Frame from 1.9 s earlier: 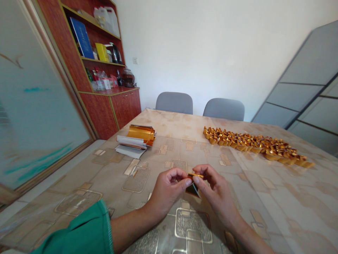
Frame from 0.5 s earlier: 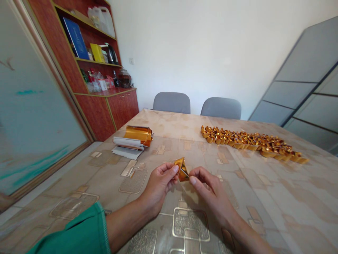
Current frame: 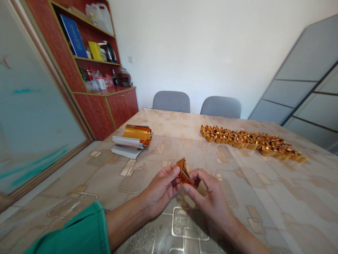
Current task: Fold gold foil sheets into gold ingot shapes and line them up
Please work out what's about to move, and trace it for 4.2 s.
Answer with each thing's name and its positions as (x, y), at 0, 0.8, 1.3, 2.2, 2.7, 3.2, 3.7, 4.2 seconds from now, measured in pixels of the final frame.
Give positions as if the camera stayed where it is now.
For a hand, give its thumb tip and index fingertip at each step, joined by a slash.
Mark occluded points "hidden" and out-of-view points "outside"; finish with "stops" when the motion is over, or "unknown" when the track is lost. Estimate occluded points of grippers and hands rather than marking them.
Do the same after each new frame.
folded gold foil ingot: (184, 172) (188, 179) (191, 180) (189, 185) (184, 185) stops
left hand: (182, 169)/(180, 171) (186, 176)/(186, 186) (185, 178)/(189, 181) (185, 178)/(191, 181) (186, 177)/(186, 177) (186, 180)/(186, 178) (186, 182)/(186, 177) (187, 178)/(190, 180)
right hand: (187, 182)/(190, 187) (194, 179)/(192, 192) (196, 177)/(197, 191) (194, 182)/(190, 187) (190, 184)/(188, 187) (192, 179)/(192, 180) (196, 178)/(188, 168) (194, 180)/(188, 178)

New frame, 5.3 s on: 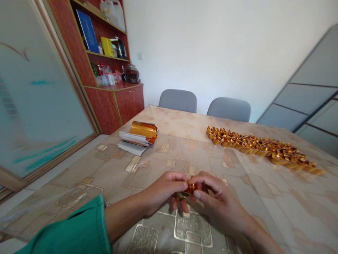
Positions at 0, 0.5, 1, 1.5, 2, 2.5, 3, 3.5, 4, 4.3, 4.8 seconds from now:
folded gold foil ingot: (188, 189) (190, 190) (193, 180) (195, 177) (195, 177) (189, 171) (191, 174) (193, 180) (192, 189) (191, 198) (192, 197)
left hand: (194, 186)/(196, 191) (194, 181)/(192, 184) (190, 178)/(193, 177) (191, 177)/(183, 176) (194, 179)/(188, 181) (188, 171)/(183, 174) (192, 175)/(188, 176) (189, 180)/(193, 181) (190, 189)/(196, 190) (191, 197)/(194, 201) (192, 196)/(195, 202)
right hand: (196, 191)/(191, 185) (191, 189)/(196, 187) (194, 181)/(198, 184) (192, 179)/(201, 182) (189, 178)/(199, 183) (207, 170)/(201, 176) (195, 177)/(194, 183) (205, 172)/(202, 168) (199, 187)/(196, 172) (202, 197)/(197, 194) (199, 194)/(197, 200)

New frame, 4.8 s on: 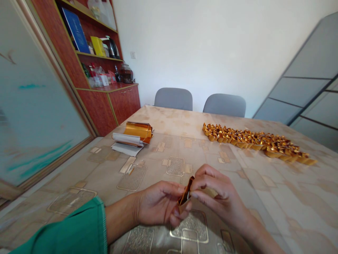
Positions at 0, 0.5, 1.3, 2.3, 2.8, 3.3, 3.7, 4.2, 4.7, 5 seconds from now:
folded gold foil ingot: (185, 195) (186, 194) (189, 197) (189, 196) (188, 199) (188, 190) (186, 186) stops
left hand: (185, 194)/(189, 200) (184, 191)/(189, 195) (189, 189)/(193, 195) (189, 184)/(190, 191) (188, 185)/(190, 197) (187, 180)/(194, 189) (185, 179)/(185, 177) (188, 187)/(183, 182) (186, 180)/(184, 181) (186, 189)/(185, 182)
right hand: (192, 191)/(190, 198) (191, 194)/(192, 200) (192, 187)/(195, 187) (192, 187)/(190, 192) (196, 191)/(192, 195) (194, 181)/(192, 197) (191, 180)/(189, 194) (191, 182)/(186, 195) (191, 180)/(188, 194) (190, 182)/(184, 190)

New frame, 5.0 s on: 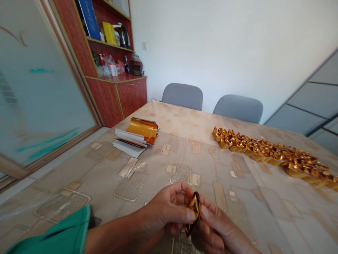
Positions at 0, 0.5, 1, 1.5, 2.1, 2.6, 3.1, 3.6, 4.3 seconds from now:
folded gold foil ingot: (193, 212) (192, 212) (191, 209) (206, 189) (194, 196) (191, 200) (186, 195) (192, 205) (189, 204)
left hand: (196, 217)/(193, 202) (194, 215)/(193, 201) (194, 217)/(193, 202) (196, 211)/(199, 194) (196, 197)/(192, 185) (193, 198)/(191, 192) (189, 193)/(189, 191) (193, 200)/(189, 191) (191, 195)/(193, 192)
right hand: (203, 207)/(192, 214) (202, 209)/(192, 213) (201, 206)/(193, 213) (215, 194)/(208, 206) (193, 212)/(198, 209) (189, 215)/(196, 215) (205, 204)/(189, 211) (199, 202)/(187, 208) (198, 205)/(186, 213)

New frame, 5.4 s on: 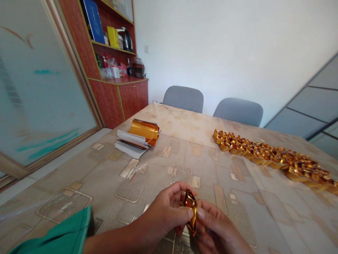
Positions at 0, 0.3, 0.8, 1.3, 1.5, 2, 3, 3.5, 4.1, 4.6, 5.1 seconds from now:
folded gold foil ingot: (191, 210) (192, 207) (197, 214) (191, 191) (191, 191) (197, 191) (287, 185) (290, 174) (296, 176) hidden hidden
left hand: (195, 215)/(193, 199) (193, 202)/(195, 196) (196, 210)/(195, 199) (189, 193)/(186, 184) (191, 192)/(186, 184) (191, 190)/(188, 182) (188, 196)/(189, 189) (188, 192)/(188, 188) (191, 190)/(190, 189) unknown
right hand: (200, 209)/(197, 224) (201, 206)/(198, 224) (194, 205)/(190, 219) (206, 199)/(199, 195) (200, 204)/(196, 202) (203, 198)/(200, 200) (284, 187)/(286, 190) (291, 176)/(291, 177) (289, 171)/(287, 171) (222, 183)/(219, 183) (216, 185)/(213, 191)

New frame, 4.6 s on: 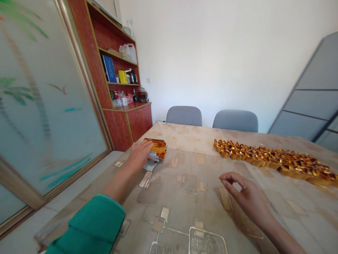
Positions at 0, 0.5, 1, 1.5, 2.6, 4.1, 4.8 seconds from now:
gold foil sheet with white back: hidden (150, 150) (153, 144) (207, 191) (207, 200) (209, 200) (209, 197)
right hand: (222, 181)/(220, 183) (218, 185)/(217, 191) (218, 184)/(218, 189) (235, 173)/(215, 178) (229, 222)/(224, 221) (219, 194)/(225, 202) (221, 192)/(220, 188)

